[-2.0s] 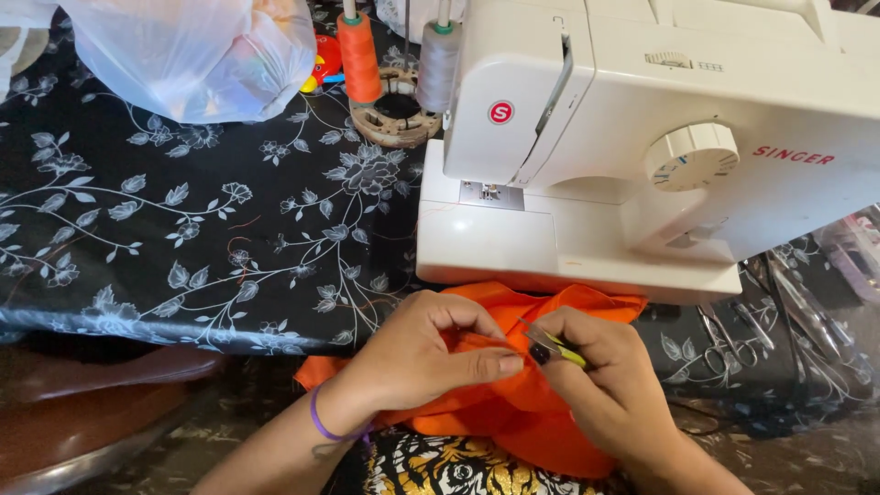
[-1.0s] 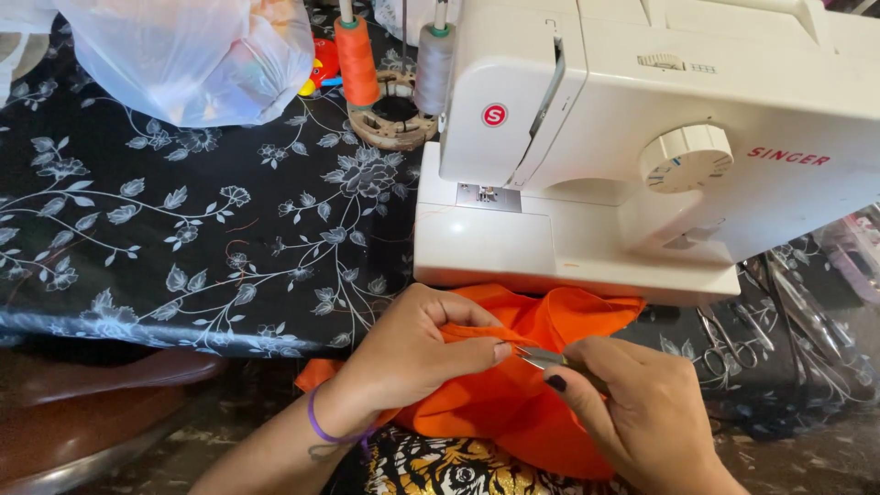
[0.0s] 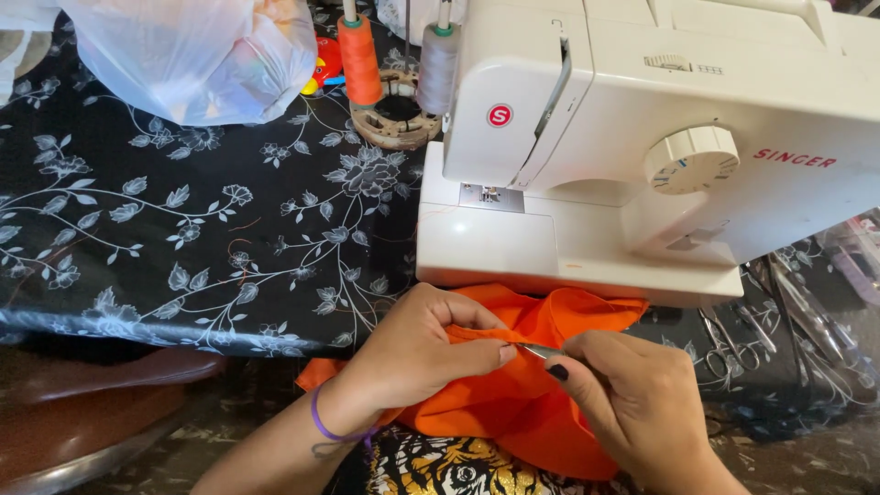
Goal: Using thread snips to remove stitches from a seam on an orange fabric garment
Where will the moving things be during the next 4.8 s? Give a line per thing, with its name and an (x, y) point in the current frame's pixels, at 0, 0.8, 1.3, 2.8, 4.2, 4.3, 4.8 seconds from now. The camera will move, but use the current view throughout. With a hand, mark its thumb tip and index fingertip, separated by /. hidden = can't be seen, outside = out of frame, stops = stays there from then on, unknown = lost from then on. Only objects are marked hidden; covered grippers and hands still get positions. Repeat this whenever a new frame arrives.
yellow-handled thread snips: (562, 357) (563, 355) (566, 382) (572, 360) (562, 346) (562, 348) (561, 355)
left hand: (513, 347)/(510, 355) (512, 350)/(506, 367) (506, 352)/(501, 372) (519, 347)/(511, 360) (516, 352)/(510, 367) stops
right hand: (558, 362)/(566, 372) (554, 358)/(567, 371) (533, 361)/(534, 331) (572, 360)/(570, 375) (563, 336)/(577, 375) (564, 342)/(573, 374) (563, 359)/(559, 367)

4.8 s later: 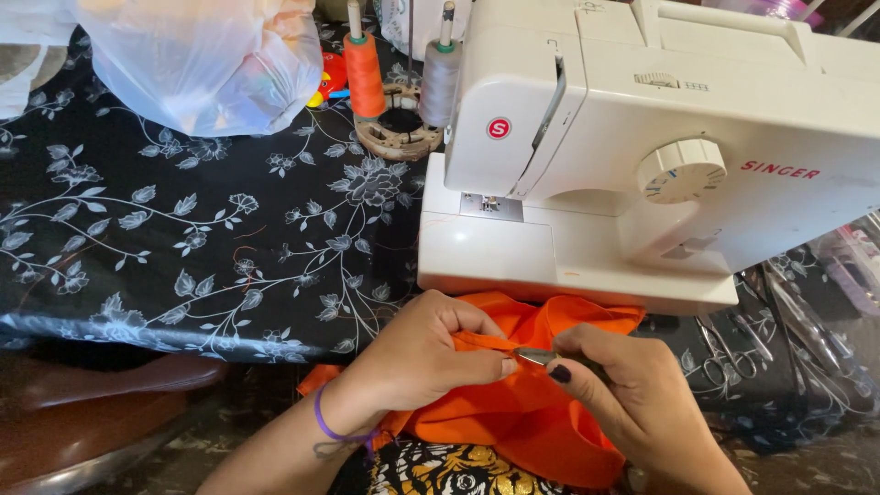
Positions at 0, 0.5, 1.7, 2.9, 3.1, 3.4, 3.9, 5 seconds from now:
yellow-handled thread snips: (560, 360) (575, 356) (567, 336) (560, 355) (559, 353) stops
right hand: (561, 364)/(558, 373) (574, 365)/(569, 364) (554, 347)/(547, 344) (558, 363)/(552, 357) (557, 362)/(551, 360) (551, 359)/(546, 357) (556, 354)/(545, 366) (560, 350)/(546, 355)

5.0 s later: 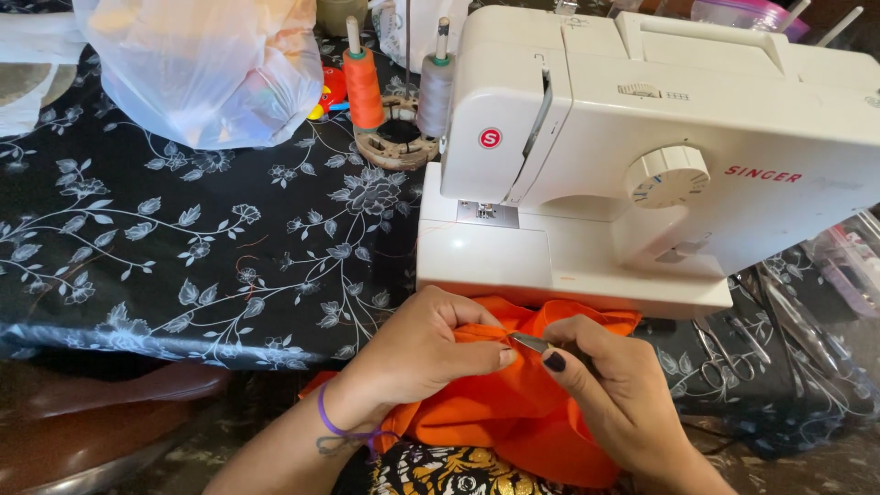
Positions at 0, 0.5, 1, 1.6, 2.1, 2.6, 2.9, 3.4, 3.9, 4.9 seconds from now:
left hand: (515, 353)/(499, 369) (513, 351)/(507, 366) (513, 355)/(509, 368) (514, 355)/(483, 370) (517, 358)/(501, 374) (519, 358)/(504, 374) (518, 359)/(482, 376) (517, 360)/(488, 377) (518, 361)/(499, 378) (501, 341)/(496, 341)
right hand: (554, 351)/(541, 357) (550, 353)/(541, 362) (547, 355)/(544, 370) (552, 344)/(543, 361) (551, 357)/(543, 365) (548, 355)/(542, 364) (548, 345)/(543, 365) (545, 354)/(541, 362) (544, 354)/(544, 363) (556, 339)/(541, 337)

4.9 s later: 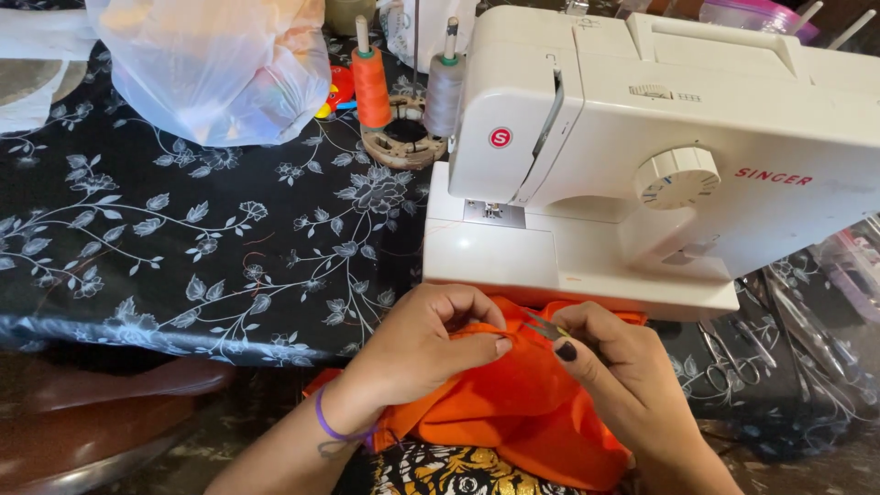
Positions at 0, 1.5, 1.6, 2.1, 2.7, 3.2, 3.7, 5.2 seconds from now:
yellow-handled thread snips: (558, 333) (571, 365) (564, 365) (567, 350) stops
left hand: (507, 341)/(502, 341) (513, 335)/(521, 331) (516, 339)/(521, 332) (517, 347)/(526, 348) (519, 343)/(523, 349) stops
right hand: (562, 339)/(546, 338) (568, 373)/(568, 361) (558, 374)/(563, 362) (561, 358)/(563, 348) (561, 364)/(565, 351) (555, 358)/(561, 346) (552, 358)/(555, 348) (560, 354)/(557, 348)

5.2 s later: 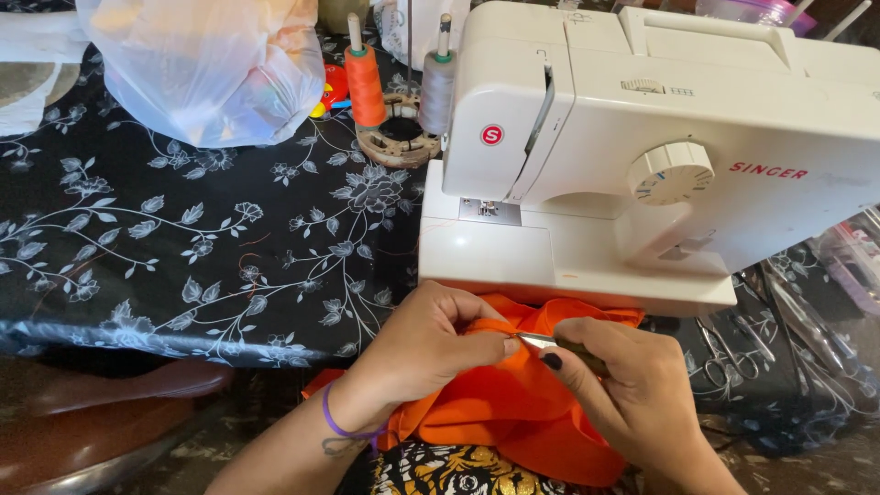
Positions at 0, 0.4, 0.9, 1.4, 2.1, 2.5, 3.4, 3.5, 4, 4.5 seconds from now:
yellow-handled thread snips: (561, 345) (560, 342) (560, 343) (557, 345) (557, 343) (561, 338) (549, 343) (553, 336) (564, 337) (565, 363)
left hand: (517, 343)/(518, 350) (514, 341)/(518, 350) (515, 343)/(508, 357) (514, 343)/(494, 363) (519, 346)/(491, 367) (520, 357)/(518, 369) (523, 361)/(511, 378) (525, 356)/(532, 349) (526, 356)/(525, 356) (521, 346)/(522, 349)
right hand: (557, 351)/(554, 345) (555, 344)/(551, 346) (555, 351)/(551, 350) (553, 349)/(548, 347) (550, 346)/(545, 350) (555, 337)/(547, 349) (550, 350)/(528, 351) (548, 338)/(529, 347) (558, 348)/(536, 354) (574, 367)/(571, 384)

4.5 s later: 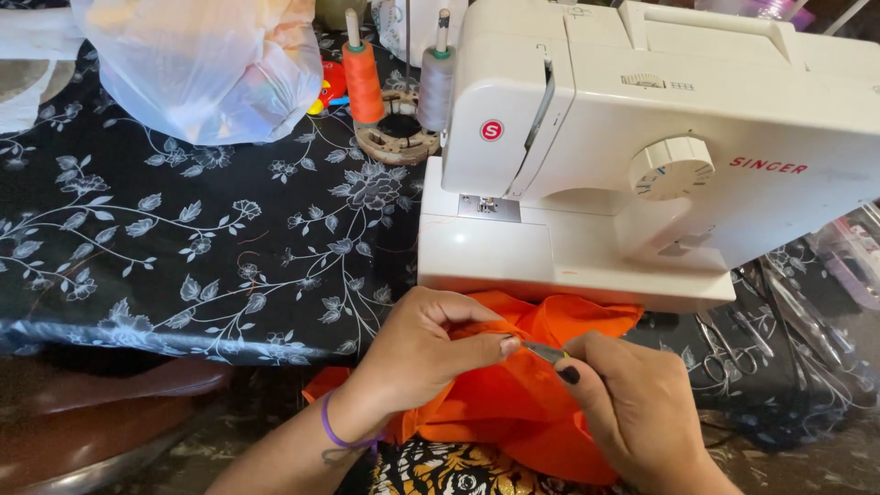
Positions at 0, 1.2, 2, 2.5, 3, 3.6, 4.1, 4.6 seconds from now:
yellow-handled thread snips: (564, 359) (563, 351) (576, 366) (576, 364) (578, 341) (570, 361) stops
right hand: (572, 362)/(569, 379) (560, 357)/(569, 366) (575, 375)/(576, 394) (576, 373)/(548, 343) (560, 344)/(564, 353) (581, 362)/(572, 377) stops

